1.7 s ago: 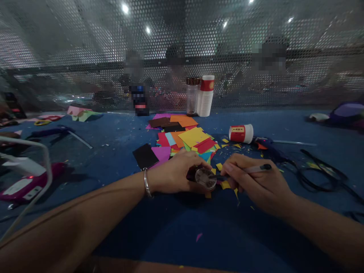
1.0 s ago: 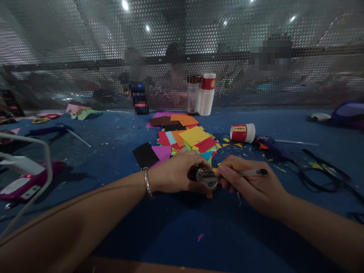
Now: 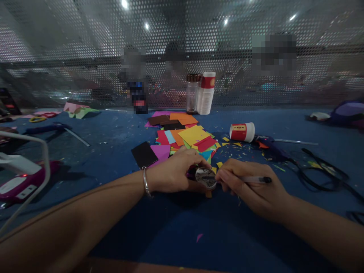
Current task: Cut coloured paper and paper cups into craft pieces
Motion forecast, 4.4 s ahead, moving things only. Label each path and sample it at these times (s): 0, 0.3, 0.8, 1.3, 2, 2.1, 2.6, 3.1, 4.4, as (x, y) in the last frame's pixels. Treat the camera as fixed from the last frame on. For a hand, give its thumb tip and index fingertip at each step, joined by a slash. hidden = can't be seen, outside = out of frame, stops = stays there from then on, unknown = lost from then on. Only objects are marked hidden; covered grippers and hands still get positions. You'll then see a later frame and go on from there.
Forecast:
clear pen with black end: (245, 179) (244, 178) (251, 182) (244, 179) (251, 181) (252, 182) (247, 173) (246, 177) (247, 174)
right hand: (221, 172)/(223, 189) (222, 170)/(226, 187) (227, 173)/(231, 190) (221, 171)/(226, 189) (227, 172)/(233, 191) (227, 173)/(233, 193) (225, 166)/(227, 185) (223, 168)/(226, 185) (226, 167)/(231, 185)

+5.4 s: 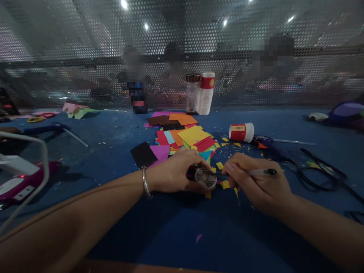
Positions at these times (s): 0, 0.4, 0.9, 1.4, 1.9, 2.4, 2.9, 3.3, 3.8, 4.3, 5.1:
white paper disc with drawn pattern and coloured tabs: (205, 178) (206, 178) (206, 178) (206, 178) (206, 178) (206, 178) (206, 178) (203, 174) (206, 162) (216, 154) (209, 149)
clear pen with black end: (248, 172) (247, 175) (246, 173) (245, 175) (243, 176) (243, 176) (244, 174) (264, 166) (239, 157) (249, 153) (267, 166)
left hand: (210, 196)/(212, 175) (210, 195)/(212, 176) (211, 197)/(213, 175) (211, 196)/(214, 175) (210, 196)/(213, 175) (211, 197)/(213, 175) (210, 196)/(212, 175) (204, 188)/(210, 155) (198, 170)/(215, 134) (216, 166)/(219, 156) (207, 152)/(208, 155)
right hand: (227, 166)/(232, 185) (226, 166)/(230, 183) (225, 166)/(229, 184) (225, 166)/(229, 184) (224, 167)/(227, 185) (223, 168)/(226, 185) (223, 166)/(226, 183) (241, 155)/(233, 167) (220, 156)/(219, 154) (227, 149)/(227, 149) (244, 155)/(234, 154)

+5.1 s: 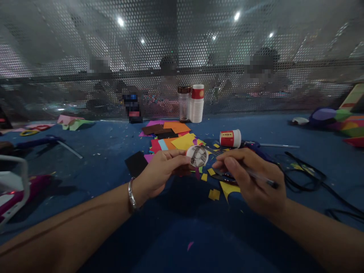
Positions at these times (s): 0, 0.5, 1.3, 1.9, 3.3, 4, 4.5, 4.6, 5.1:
clear pen with black end: (245, 170) (238, 174) (236, 177) (236, 176) (237, 175) (238, 175) (238, 178) (238, 179) (239, 183)
left hand: (195, 160)/(197, 162) (195, 159)/(197, 163) (196, 161)/(198, 166) (195, 160)/(197, 165) (195, 159)/(198, 163) (198, 161)/(200, 164) (199, 165)/(200, 169) (198, 165)/(200, 168) (197, 162)/(200, 165)
right hand: (226, 161)/(217, 160) (222, 167)/(214, 170) (221, 172)/(214, 175) (220, 172)/(212, 174) (222, 169)/(215, 172) (223, 168)/(215, 172) (222, 169)/(214, 174) (222, 170)/(214, 175) (223, 174)/(215, 179)

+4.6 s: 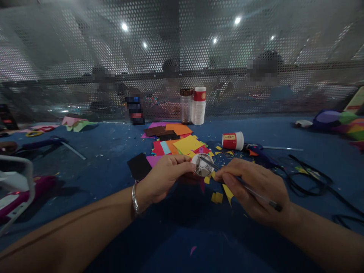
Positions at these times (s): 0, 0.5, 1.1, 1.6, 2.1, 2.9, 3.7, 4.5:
right hand: (225, 174)/(218, 179) (227, 177)/(218, 183) (228, 176)/(219, 183) (228, 175)/(219, 180) (228, 175)/(220, 180) (229, 173)/(220, 180) (229, 174)/(221, 179) (226, 180)/(218, 186)

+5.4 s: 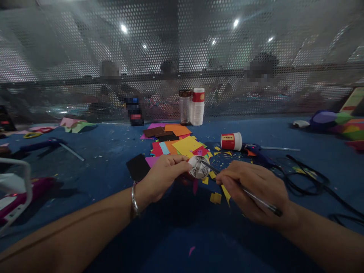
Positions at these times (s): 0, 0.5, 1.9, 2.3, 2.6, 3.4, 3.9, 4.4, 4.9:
white paper disc with drawn pattern and coloured tabs: (199, 167) (199, 167) (196, 159) (194, 152) (195, 149) (196, 151) (206, 127) (225, 118) (226, 125)
clear pen with black end: (242, 187) (246, 184) (239, 182) (239, 160) (231, 160) (233, 162) (237, 130) (240, 111) (240, 119)
left hand: (195, 167)/(197, 172) (194, 167)/(196, 172) (195, 164)/(196, 163) (190, 157)/(192, 152) (194, 157)/(192, 149) (196, 161)/(194, 154) (191, 161)/(185, 148) (193, 161)/(189, 149) (197, 168)/(195, 155)
right hand: (226, 178)/(218, 185) (230, 175)/(221, 181) (223, 175)/(216, 181) (226, 157)/(220, 159) (213, 161)/(213, 160) (213, 162)/(215, 163) (217, 132)/(220, 133) (228, 115)/(227, 114) (228, 123)/(228, 121)

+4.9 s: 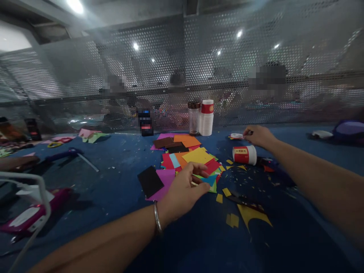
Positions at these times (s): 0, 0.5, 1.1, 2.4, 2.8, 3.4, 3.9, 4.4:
clear pen with black end: (251, 131) (252, 137) (239, 209) hidden hidden (246, 212) stops
red and white paper cup: (208, 108) (208, 108) (208, 108) (209, 108) (209, 108) (206, 88) (216, 153) (226, 176)
left hand: (210, 185)/(207, 171) (206, 191)/(214, 191) (208, 194)/(209, 189) (205, 101)/(207, 102) (206, 102)/(208, 101) (196, 88)/(201, 85) (201, 147)/(201, 151) (214, 174)/(205, 179)
right hand: (239, 135)/(238, 132) (248, 142)/(240, 139) (242, 188)/(222, 186) (234, 187)/(236, 196) (237, 186)/(238, 198) (234, 186)/(233, 195) (238, 173)/(233, 175) (234, 186)/(222, 181)

